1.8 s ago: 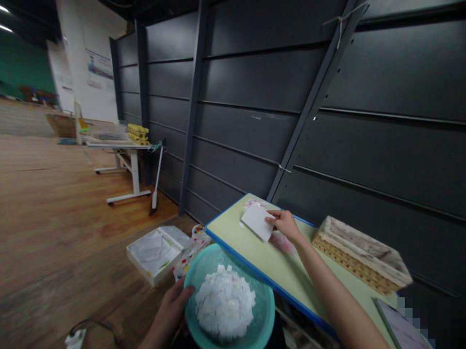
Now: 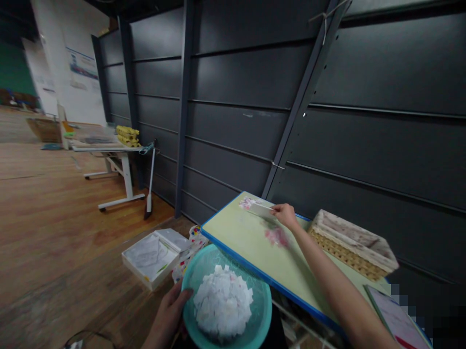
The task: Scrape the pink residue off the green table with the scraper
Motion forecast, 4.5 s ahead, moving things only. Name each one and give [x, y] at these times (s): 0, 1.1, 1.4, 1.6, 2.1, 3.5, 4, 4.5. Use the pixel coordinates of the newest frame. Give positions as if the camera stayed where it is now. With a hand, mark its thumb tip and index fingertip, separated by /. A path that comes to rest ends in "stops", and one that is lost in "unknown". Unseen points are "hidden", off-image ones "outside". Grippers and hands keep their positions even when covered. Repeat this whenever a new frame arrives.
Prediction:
white flat scraper card: [262, 208] [271, 209] [271, 218] [271, 216] [270, 211] [269, 211] [264, 209] [259, 213]
right hand: [273, 212]/[268, 210] [284, 213]/[279, 211] [284, 222]/[278, 221] [284, 220]/[279, 220] [282, 214]/[278, 214] [282, 214]/[278, 213] [278, 211]/[271, 210] [274, 211]/[266, 210]

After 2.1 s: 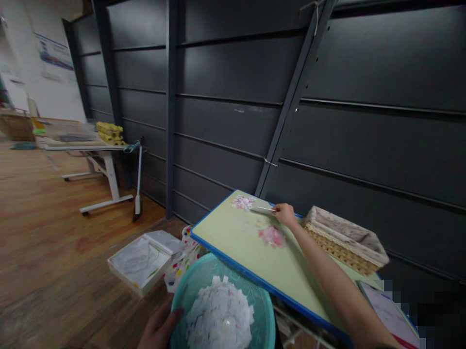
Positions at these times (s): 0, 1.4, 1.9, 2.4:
white flat scraper card: [264, 209] [262, 209] [258, 208] [252, 212]
right hand: [275, 213]/[271, 212] [275, 212]/[271, 212] [271, 210]/[265, 209] [268, 210]/[259, 209]

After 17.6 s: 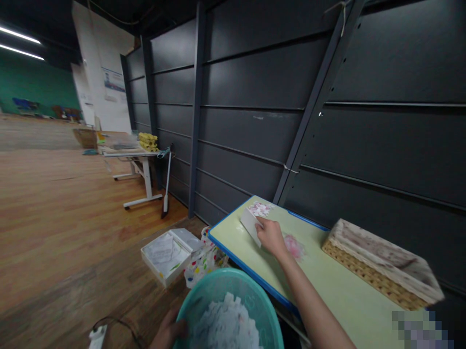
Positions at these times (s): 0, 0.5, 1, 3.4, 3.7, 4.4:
white flat scraper card: [250, 226] [240, 234] [231, 251] [267, 214] [264, 212] [276, 213]
teal plastic basket of white paper scraps: hidden [211, 291] [214, 290] hidden [260, 327] [260, 326]
right hand: [257, 226]/[252, 223] [254, 242]/[243, 234] [250, 270]/[235, 256] [280, 217]/[272, 214] [277, 216]/[269, 212] [291, 216]/[283, 209]

